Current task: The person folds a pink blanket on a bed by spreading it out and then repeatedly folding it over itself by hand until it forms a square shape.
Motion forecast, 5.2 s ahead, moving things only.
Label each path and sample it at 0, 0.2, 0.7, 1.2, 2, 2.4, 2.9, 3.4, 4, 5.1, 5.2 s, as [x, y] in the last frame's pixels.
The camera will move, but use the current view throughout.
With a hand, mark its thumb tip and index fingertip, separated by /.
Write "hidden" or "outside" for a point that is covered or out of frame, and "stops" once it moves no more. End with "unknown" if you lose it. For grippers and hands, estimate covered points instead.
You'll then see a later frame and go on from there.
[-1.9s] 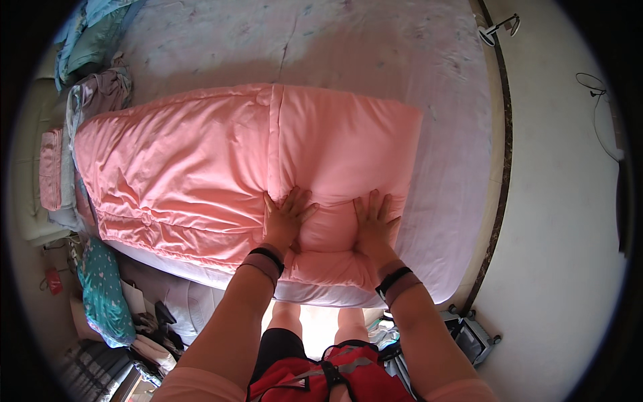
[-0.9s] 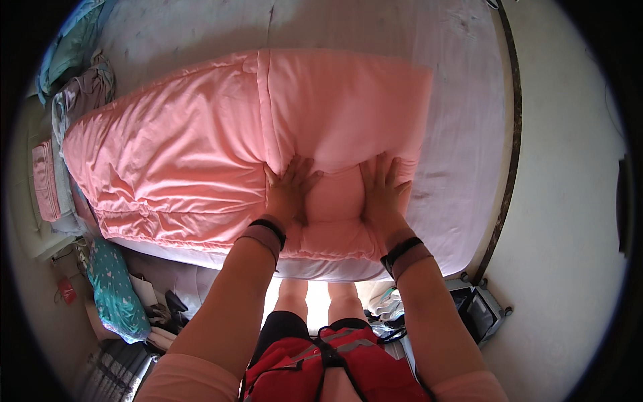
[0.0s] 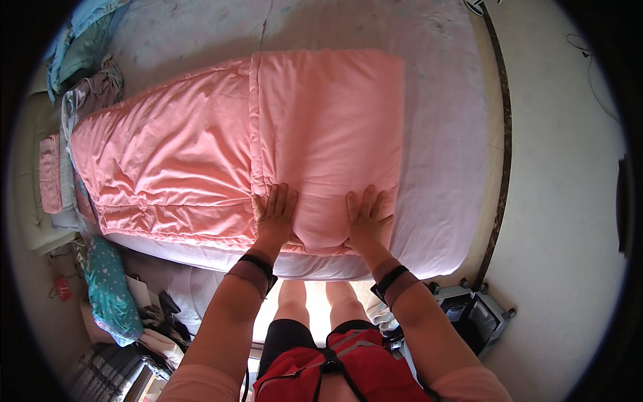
pink quilted blanket: [249, 153] [249, 153] [245, 150] [235, 156] [252, 143] [245, 133] [242, 130] [239, 134] [239, 124] [234, 134] [232, 136]
left hand: [302, 230]/[294, 192] [300, 225]/[296, 191] [303, 236]/[296, 191] [273, 113]/[253, 103] [302, 146]/[305, 88] [306, 141]/[302, 90] [306, 139]/[302, 93] [307, 135]/[301, 83] [291, 134]/[293, 77] [296, 128]/[294, 75] [295, 130]/[291, 82]
right hand: [349, 239]/[351, 195] [350, 230]/[352, 196] [347, 230]/[350, 195] [350, 236]/[358, 190] [368, 141]/[354, 86] [358, 131]/[350, 88] [357, 125]/[349, 86] [359, 122]/[351, 80] [362, 132]/[356, 79] [360, 119]/[358, 78] [360, 127]/[359, 90]

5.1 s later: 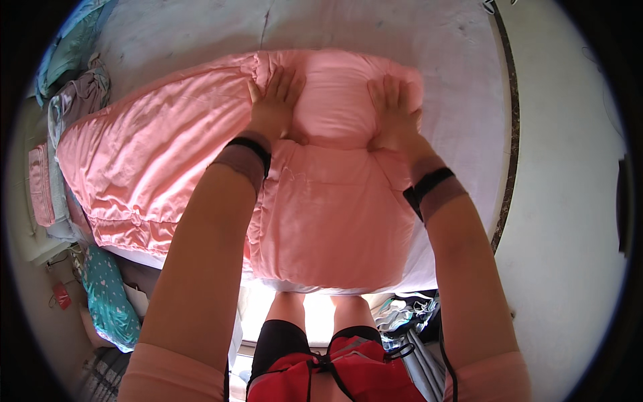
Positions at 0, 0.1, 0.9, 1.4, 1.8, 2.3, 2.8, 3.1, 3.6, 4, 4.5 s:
pink quilted blanket: [233, 146] [231, 149] [243, 170] [239, 183] [296, 183] [293, 188] [245, 182] [219, 185] [194, 184] [200, 187] [202, 188]
left hand: [303, 138]/[302, 78] [302, 141]/[298, 86] [316, 227]/[297, 179] [316, 261]/[284, 219] [372, 286]/[365, 249] [336, 268]/[321, 230] [301, 263]/[298, 230] [176, 239]/[156, 219] [155, 245]/[140, 233] [149, 239]/[139, 225] [128, 174]/[135, 167]
right hand: [375, 130]/[374, 84] [374, 138]/[376, 98] [374, 212]/[396, 181] [396, 207]/[398, 186] [478, 227]/[477, 206] [472, 220]/[480, 212] [361, 239]/[370, 211] [269, 237]/[281, 194] [245, 227]/[268, 190] [247, 229]/[271, 193] [241, 231]/[267, 197]

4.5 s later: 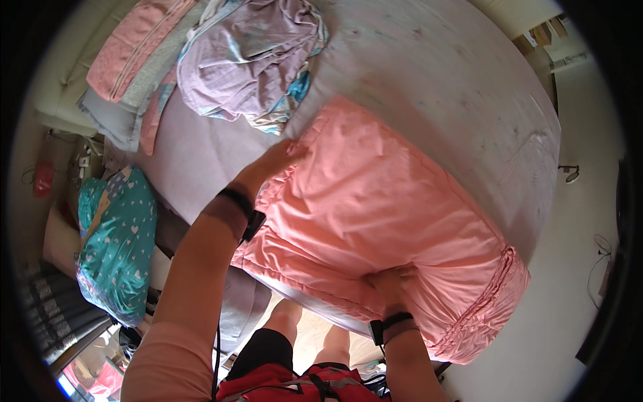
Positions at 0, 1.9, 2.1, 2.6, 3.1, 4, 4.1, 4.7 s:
pink quilted blanket: [382, 231] [382, 230] [381, 230] [386, 229] [403, 245] [472, 289] stops
left hand: [310, 157]/[302, 149] [326, 155]/[316, 141] [333, 157]/[332, 139] [281, 203]/[277, 182] [269, 217]/[262, 201] [432, 330]/[457, 305] [440, 335]/[462, 314] [432, 334]/[448, 312]
right hand: [366, 274]/[409, 262] [365, 275]/[413, 264] [366, 275]/[414, 265] [363, 273]/[410, 265] [366, 276]/[403, 266] [447, 302]/[435, 294] [457, 307]/[446, 298] [471, 271]/[473, 256]

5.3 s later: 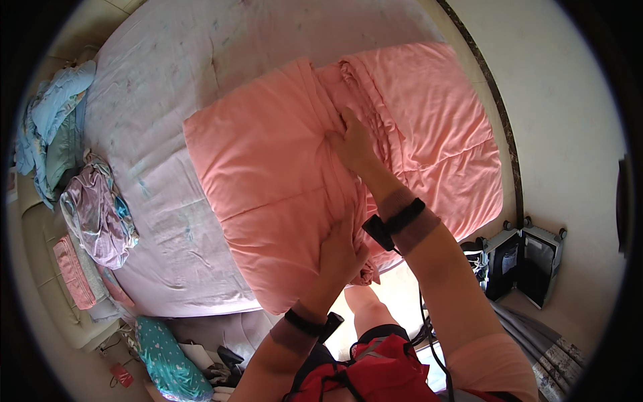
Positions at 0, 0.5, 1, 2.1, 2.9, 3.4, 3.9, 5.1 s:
left hand: [362, 243]/[354, 206] [335, 276]/[330, 236] [294, 278]/[288, 221] [303, 255]/[297, 216] [303, 284]/[290, 244] [298, 282]/[288, 242] [299, 278]/[289, 244] [271, 236]/[255, 178]
right hand: [331, 134]/[344, 109] [348, 197]/[364, 149] [348, 231]/[329, 213] [344, 222]/[329, 207] [348, 250]/[325, 217] [358, 256]/[335, 214] [355, 255]/[335, 216] [340, 206]/[315, 152]

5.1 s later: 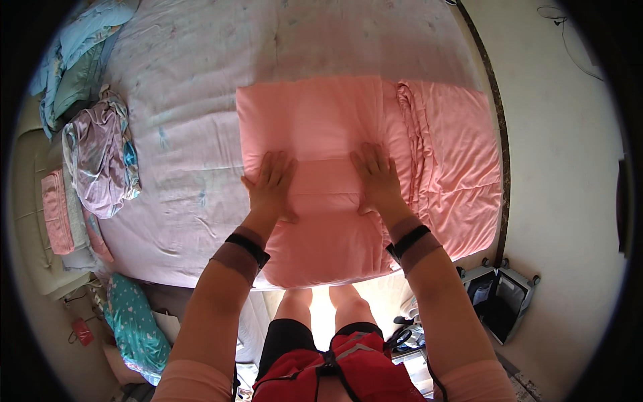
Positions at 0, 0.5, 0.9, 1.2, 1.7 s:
right hand: [364, 207]/[356, 154] [358, 197]/[353, 151] [359, 182]/[352, 155] stops

